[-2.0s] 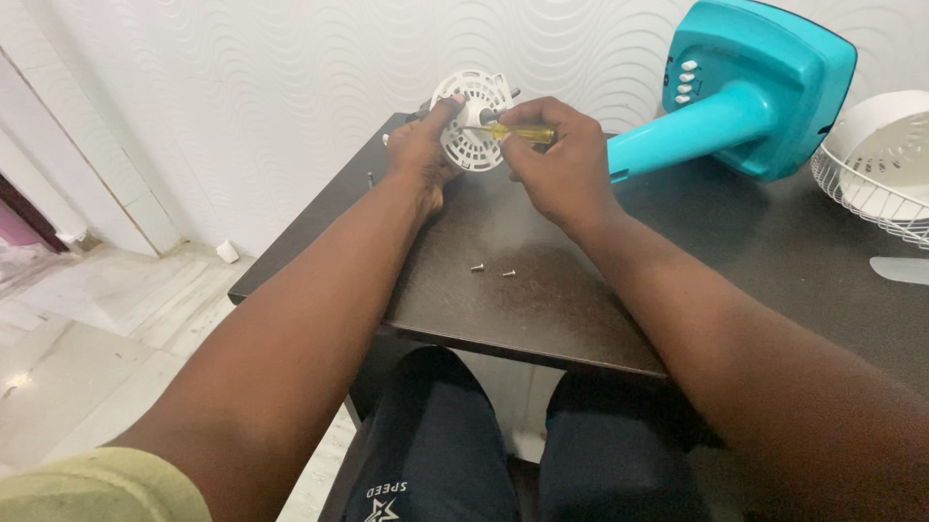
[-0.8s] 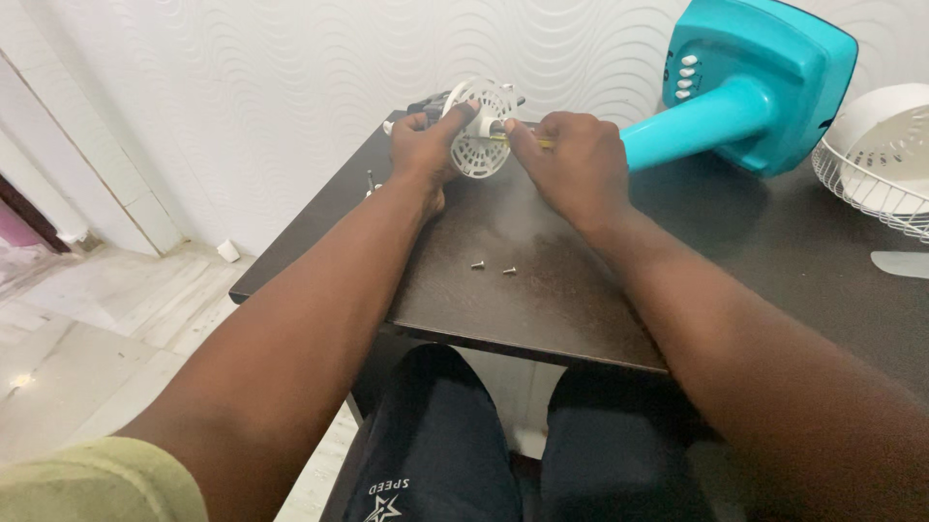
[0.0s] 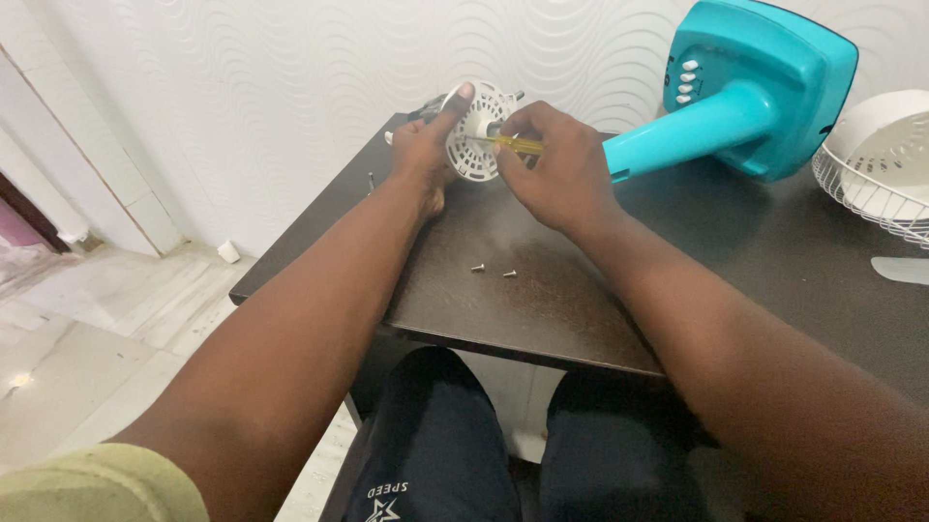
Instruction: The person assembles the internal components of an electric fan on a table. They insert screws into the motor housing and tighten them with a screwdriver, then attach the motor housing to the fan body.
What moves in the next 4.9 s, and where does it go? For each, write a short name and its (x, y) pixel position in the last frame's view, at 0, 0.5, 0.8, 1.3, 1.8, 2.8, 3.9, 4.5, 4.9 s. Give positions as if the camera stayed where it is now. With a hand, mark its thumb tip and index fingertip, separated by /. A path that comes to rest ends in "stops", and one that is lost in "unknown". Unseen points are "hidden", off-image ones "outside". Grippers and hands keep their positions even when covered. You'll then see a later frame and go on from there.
fan motor with white vented cover: (476, 129) (474, 126) (473, 122) (477, 120) (477, 118) (472, 121) (466, 122) stops
yellow-handled screwdriver: (511, 144) (512, 144) (536, 148) (550, 130) (545, 144) (503, 174) (513, 144) (505, 151) (506, 153)
left hand: (463, 92)/(460, 118) (458, 104)/(464, 116) (451, 102)/(455, 110) (462, 104)/(469, 110) (464, 103)/(467, 114) (431, 79)/(471, 107) (436, 82)/(448, 106) (430, 83)/(445, 104) (434, 83)/(450, 109)
right hand: (498, 150)/(510, 130) (497, 146)/(512, 129) (519, 142)/(533, 143) (538, 128)/(543, 128) (530, 142)/(535, 141) (506, 158)/(507, 149) (495, 146)/(509, 139) (489, 151)/(517, 148) (490, 151)/(518, 155)

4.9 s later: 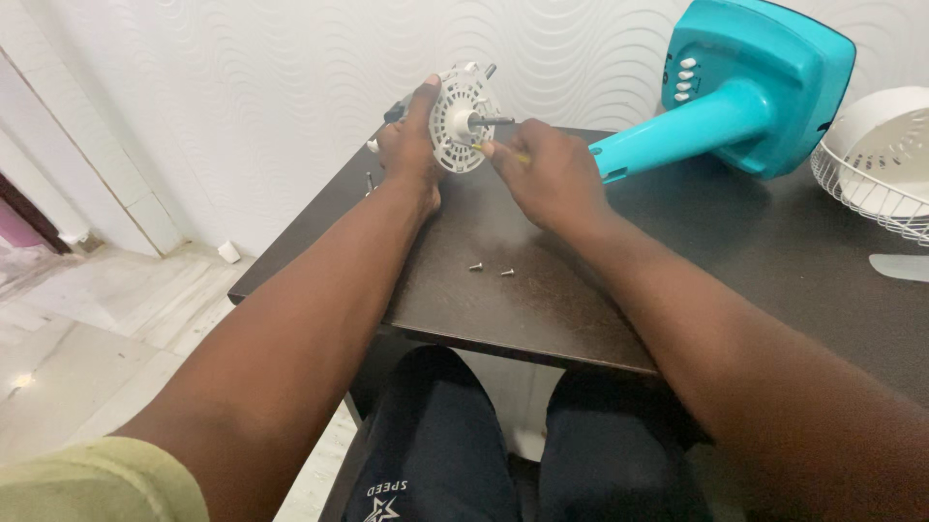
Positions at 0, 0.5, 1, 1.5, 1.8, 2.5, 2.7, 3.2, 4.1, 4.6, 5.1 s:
yellow-handled screwdriver: (504, 152) (500, 151) (488, 151) (484, 154) (484, 153) (484, 175) (484, 181) (483, 199) (482, 234) (532, 131) (581, 112)
left hand: (432, 82)/(448, 108) (450, 86)/(418, 120) (455, 88)/(420, 118) (452, 88)/(417, 123) (452, 86)/(425, 119) (466, 91)/(426, 119) (465, 94)/(426, 122) (448, 81)/(454, 111) (426, 78)/(456, 99) (414, 72)/(461, 93) (431, 76)/(488, 99)
right hand: (488, 150)/(515, 154) (490, 156)/(509, 150) (492, 150)/(508, 178) (483, 158)/(503, 155) (486, 152)/(503, 168) (483, 158)/(497, 167) (482, 158)/(498, 177) (477, 240)/(486, 227) (468, 269)/(469, 253) (504, 141)/(511, 141) (553, 114)/(551, 107)

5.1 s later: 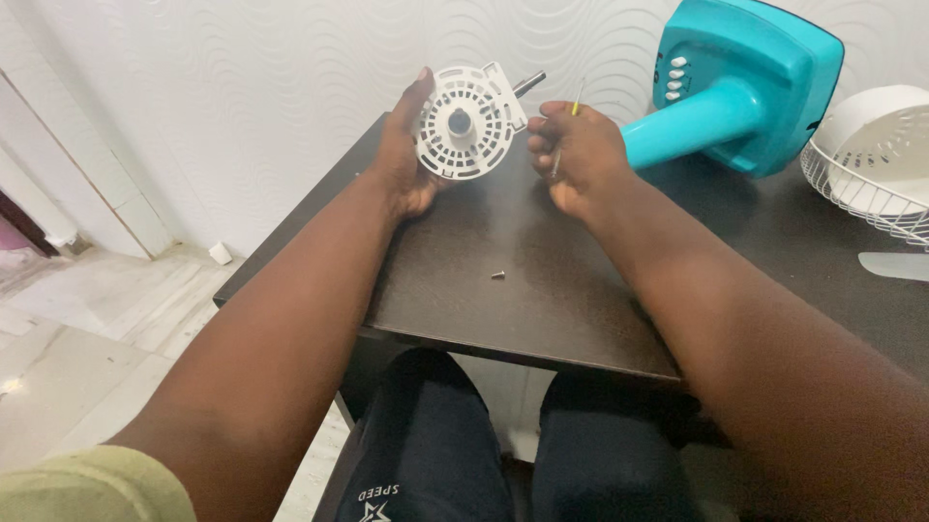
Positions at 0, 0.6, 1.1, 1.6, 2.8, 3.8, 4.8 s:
yellow-handled screwdriver: (575, 110) (547, 125) (509, 179) (495, 238) (546, 136) (523, 168) (537, 126)
small silver screw: hidden (478, 276) (478, 276) (476, 275) (468, 248) (468, 248) hidden
left hand: (423, 73)/(481, 96) (428, 73)/(485, 95) (411, 75)/(468, 93) (414, 71)/(472, 89) (435, 75)/(487, 108) (421, 73)/(460, 92) (435, 79)/(459, 102)
right hand: (546, 111)/(545, 105) (506, 130)/(513, 119) (477, 214)/(499, 209) (485, 292)/(477, 269) (516, 154)/(527, 88) (493, 213)/(500, 198) (505, 139)/(515, 141)

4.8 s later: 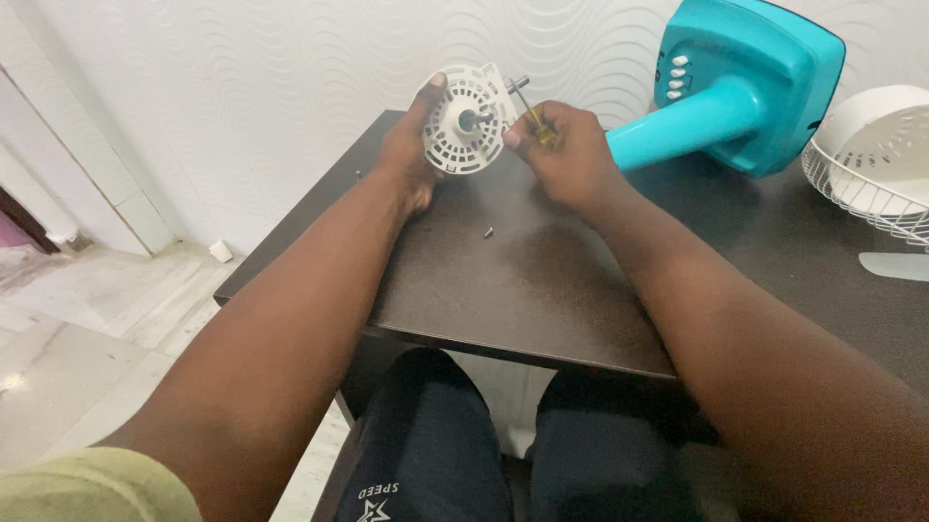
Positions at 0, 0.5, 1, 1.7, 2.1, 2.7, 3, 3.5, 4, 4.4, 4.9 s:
fan motor with white vented cover: (466, 120) (478, 134) (481, 141) (479, 140) (480, 140) (478, 139) (477, 135) (478, 137) (478, 136) (474, 132) (457, 126)
yellow-handled screwdriver: (539, 125) (535, 125) (523, 126) (533, 129) (533, 128) (526, 141) (539, 123) (528, 128) (526, 126) (537, 112) (526, 142)
left hand: (436, 78)/(460, 101) (465, 90)/(480, 120) (476, 96)/(479, 125) (474, 95)/(483, 127) (474, 95)/(483, 131) (469, 95)/(481, 123) (463, 90)/(484, 122) (465, 90)/(482, 122) (463, 89)/(485, 124) (459, 88)/(470, 114) (446, 85)/(439, 116)
right hand: (506, 138)/(516, 140) (507, 128)/(522, 127) (511, 137)/(519, 123) (507, 136)/(526, 123) (506, 133)/(525, 124) (507, 143)/(517, 126) (515, 137)/(522, 117) (508, 139)/(514, 125) (507, 133)/(515, 118) (521, 134)/(528, 98) (516, 147)/(529, 127)

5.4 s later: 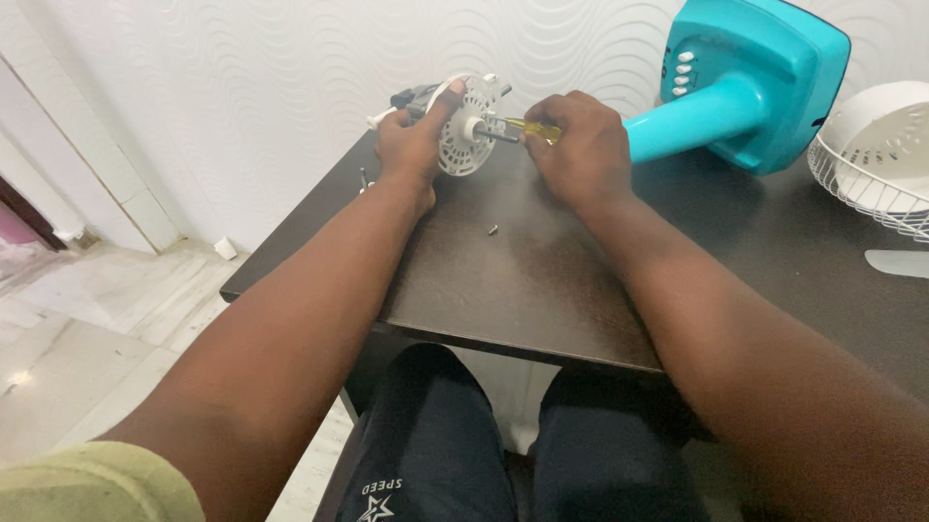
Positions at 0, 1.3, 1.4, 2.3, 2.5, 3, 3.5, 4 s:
left hand: (458, 87)/(443, 114) (467, 93)/(420, 113) (466, 94)/(429, 115) (454, 86)/(443, 112) (454, 87)/(433, 115) (453, 88)/(432, 116) (449, 81)/(439, 106) (457, 87)/(446, 111)
right hand: (525, 136)/(532, 119) (527, 122)/(549, 144) (524, 125)/(545, 135) (531, 125)/(546, 127) (531, 129)/(550, 119) (529, 129)/(551, 112) (531, 122)/(553, 119) (528, 122)/(548, 139)

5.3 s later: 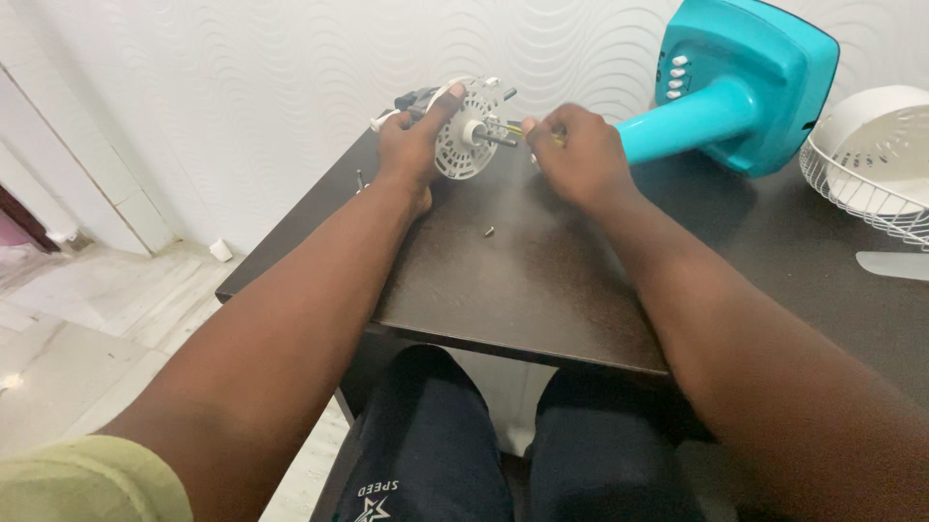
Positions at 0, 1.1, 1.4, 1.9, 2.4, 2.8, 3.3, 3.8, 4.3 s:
yellow-handled screwdriver: (531, 133) (543, 147) (529, 139) (534, 152) (537, 141) (508, 179) (501, 191) (536, 149) (566, 95)
left hand: (454, 91)/(444, 110) (470, 105)/(456, 123) (473, 105)/(448, 118) (479, 113)/(452, 114) (448, 89)/(442, 111) (421, 77)/(450, 102) (423, 80)/(451, 104) (440, 91)/(456, 106) (455, 99)/(465, 115)
right hand: (525, 130)/(549, 136) (524, 148)/(548, 144) (528, 133)/(551, 150) (544, 138)/(537, 170) (502, 151)/(532, 176) (488, 226)/(500, 210) (495, 230)/(505, 224) (519, 180)/(527, 176) (527, 108)/(533, 115)

